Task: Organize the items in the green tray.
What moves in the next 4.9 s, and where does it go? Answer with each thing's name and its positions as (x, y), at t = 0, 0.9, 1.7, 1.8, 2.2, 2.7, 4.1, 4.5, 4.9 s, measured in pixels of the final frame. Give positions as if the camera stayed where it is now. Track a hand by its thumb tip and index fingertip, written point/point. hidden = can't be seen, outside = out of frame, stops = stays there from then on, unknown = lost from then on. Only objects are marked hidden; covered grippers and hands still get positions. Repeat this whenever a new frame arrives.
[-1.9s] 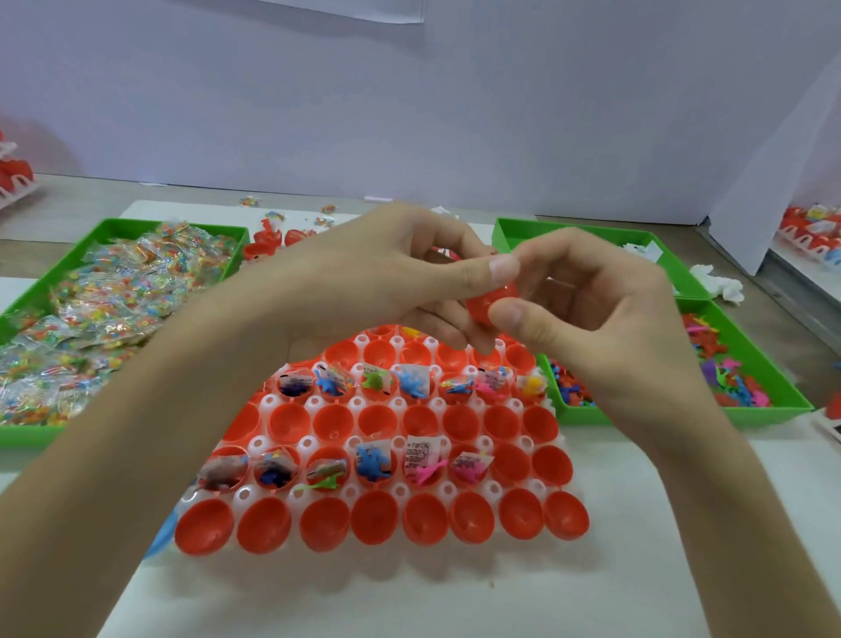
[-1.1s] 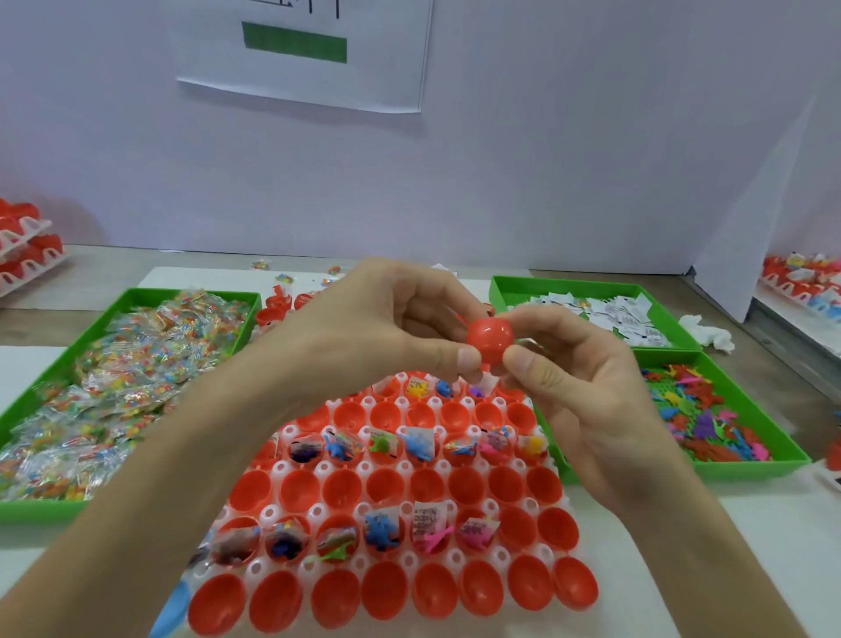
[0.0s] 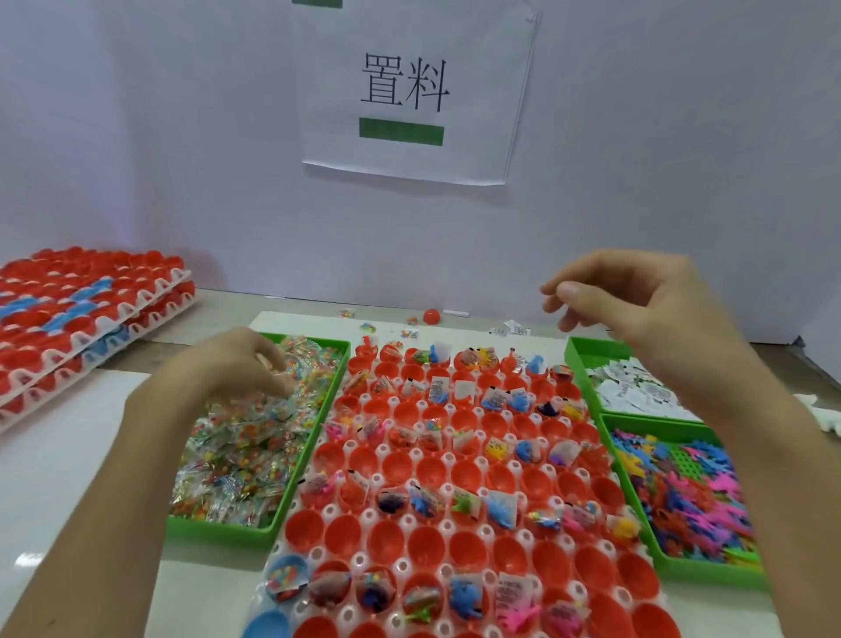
clear candy packet: hidden hidden (483, 328) (520, 314) (531, 292) (526, 302) (546, 323) (551, 325) (545, 318)
white paper slip: hidden hidden (623, 307) (620, 300) (552, 294) (545, 315) (559, 340) (563, 344) (556, 335)
left hand: (298, 389)/(290, 372) (283, 408)/(290, 394) (480, 315)/(484, 317) (512, 306)/(508, 313) (538, 275)/(539, 283) (545, 319)/(541, 294) (551, 339)/(564, 320) (557, 344)/(566, 323) (551, 336)/(560, 317)
right hand: (558, 291)/(544, 293) (633, 409)/(630, 392) (641, 291)/(647, 279) (620, 289)/(631, 275) (547, 280)/(570, 277) (598, 312)/(588, 324) (630, 450)/(628, 445) (631, 449)/(635, 456) (688, 429)/(688, 439)

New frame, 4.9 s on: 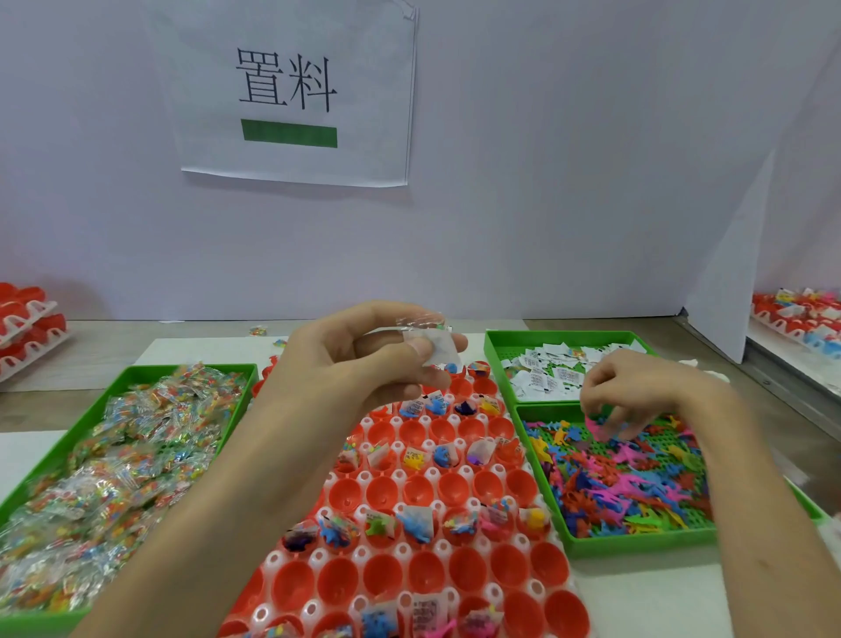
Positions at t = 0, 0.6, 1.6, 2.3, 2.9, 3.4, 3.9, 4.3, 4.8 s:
clear candy packet: (423, 329) (424, 332) (435, 354) (426, 327) (422, 310) (438, 311) (526, 430) hidden hidden
white paper slip: (435, 346) (434, 348) (449, 362) (419, 312) (423, 294) (442, 291) hidden hidden hidden
pink toy animal: (595, 426) (564, 392) (475, 352) (423, 317) (418, 298) (437, 307) (531, 428) (542, 603) (535, 608)
left hand: (426, 349)/(442, 325) (429, 350)/(441, 326) (446, 360)/(461, 335) (410, 327)/(436, 302) (406, 319)/(413, 274) (422, 328)/(423, 319) (535, 454)/(520, 439) (418, 348)/(432, 339) (379, 315)/(394, 306)
right hand: (592, 409)/(592, 418) (564, 370)/(563, 388) (480, 318)/(475, 321) (436, 290)/(434, 291) (403, 310)/(409, 301) (433, 313)/(442, 305) (531, 451)/(530, 431) (539, 602)/(545, 602) (518, 619)/(520, 626)

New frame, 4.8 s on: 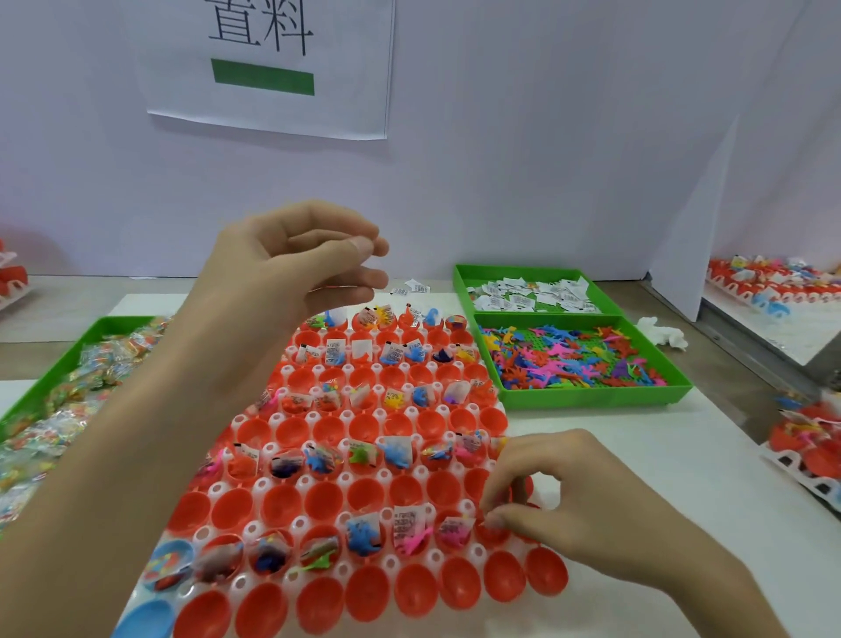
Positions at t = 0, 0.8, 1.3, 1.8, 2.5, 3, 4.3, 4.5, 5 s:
clear candy packet: hidden hidden hidden hidden (153, 365) (174, 306) (453, 350) hidden hidden
white paper slip: hidden hidden hidden hidden (504, 300) (521, 301) (465, 344) (471, 352) (475, 353)
left hand: (362, 245)/(376, 236) (169, 354)/(172, 337) (185, 380)/(174, 363) (167, 370)/(168, 355) (157, 357)/(154, 356) (174, 303)/(165, 301) (460, 348)/(455, 343) (467, 352)/(460, 349) (474, 350)/(471, 328)
right hand: (487, 522)/(489, 524) (496, 331)/(494, 337) (504, 305)/(503, 310) (503, 301)/(494, 295) (492, 301)/(505, 303) (508, 305)/(524, 306) (544, 336)/(541, 326) (555, 370)/(558, 351) (575, 348)/(569, 335)

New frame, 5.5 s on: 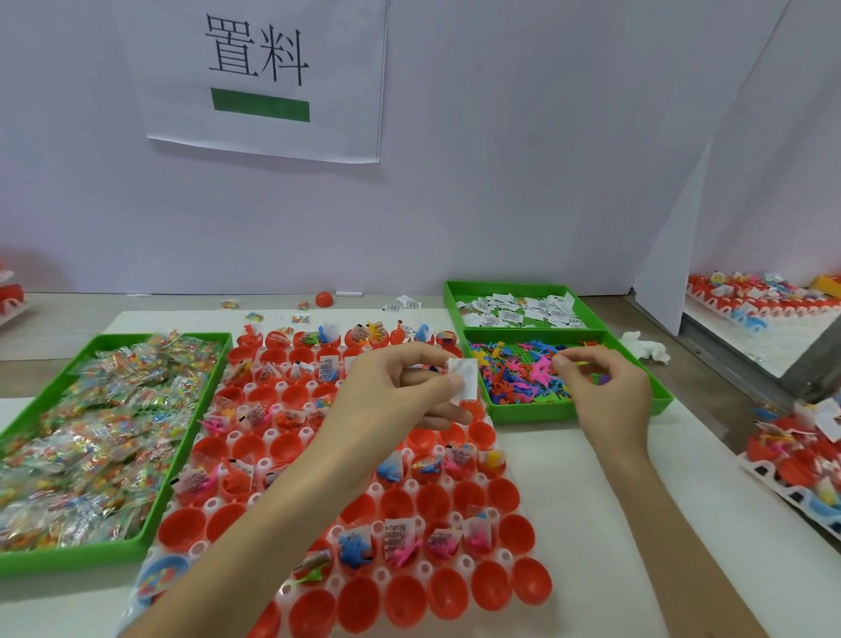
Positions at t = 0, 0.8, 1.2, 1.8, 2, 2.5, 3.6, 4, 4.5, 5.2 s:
yellow toy animal: hidden hidden hidden hidden hidden hidden (536, 375) (533, 376) (540, 361) (462, 394)
left hand: (463, 374)/(463, 354) (461, 372)/(461, 359) (461, 375)/(461, 360) (461, 375)/(461, 360) (460, 375)/(462, 360) (461, 376)/(464, 363) (462, 379)/(463, 363) (462, 379)/(463, 368) (457, 377)/(461, 366) (449, 380)/(448, 374)
right hand: (557, 357)/(557, 356) (562, 387)/(549, 390) (536, 390)/(537, 400) (525, 391)/(525, 404) (530, 385)/(532, 390) (548, 368)/(546, 370) (539, 378)/(542, 378) (538, 375)/(535, 377) (544, 365)/(543, 365) (466, 394)/(472, 368)

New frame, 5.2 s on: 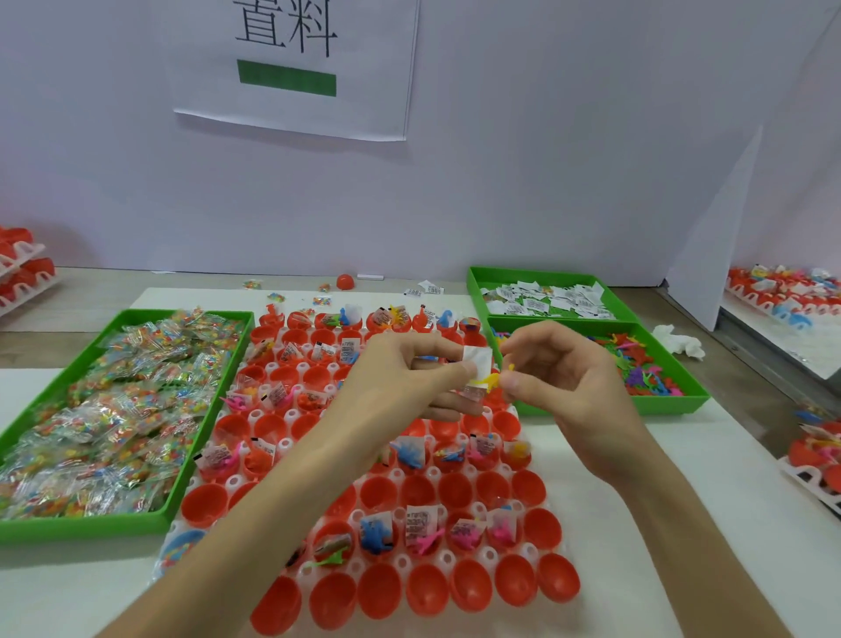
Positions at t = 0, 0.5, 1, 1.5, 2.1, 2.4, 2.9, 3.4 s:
clear candy packet: (470, 387) (473, 398) (466, 391) (485, 369) (501, 394) (566, 514) (572, 516) (547, 530)
white paper slip: (477, 364) (474, 390) (468, 386) (484, 366) (501, 391) (569, 511) (575, 513) (549, 527)
yellow toy animal: (490, 381) (476, 400) (461, 399) (484, 364) (502, 387) (551, 524) (551, 522) (531, 519)
left hand: (476, 367)/(475, 360) (480, 390)/(477, 394) (459, 384)/(469, 384) (479, 376)/(481, 368) (475, 397)/(497, 348) (465, 338)/(491, 312) (467, 323)/(488, 301) (465, 323)/(486, 302)
right hand: (494, 381)/(502, 355) (474, 399)/(478, 362) (465, 392)/(469, 368) (474, 370)/(480, 359) (483, 401)/(489, 392) (549, 517)/(557, 510) (549, 507)/(559, 517) (523, 526)/(543, 522)

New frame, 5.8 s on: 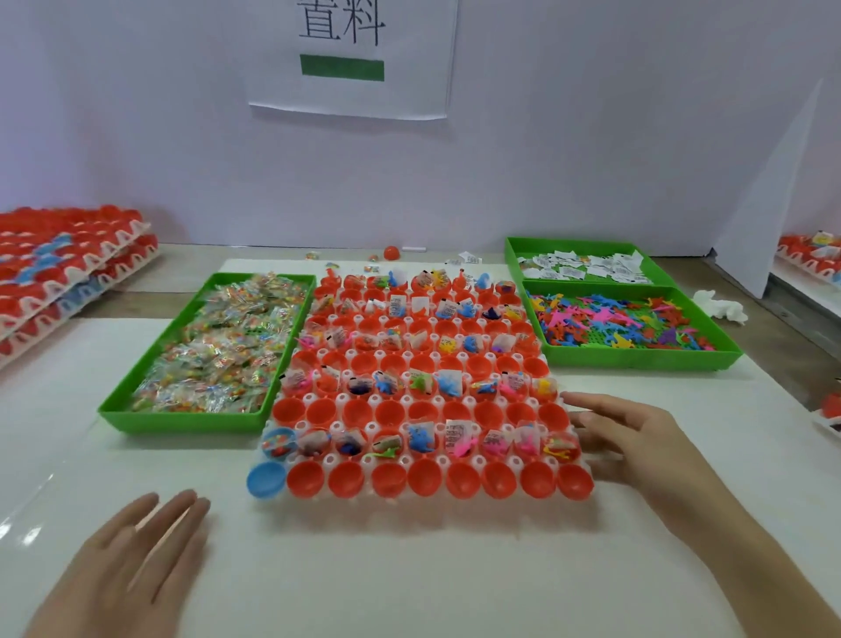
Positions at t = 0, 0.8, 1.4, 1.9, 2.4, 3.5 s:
left hand: (132, 486)/(176, 492) (197, 565)/(233, 526) unknown
right hand: (580, 418)/(559, 400) (607, 470)/(587, 453) unknown

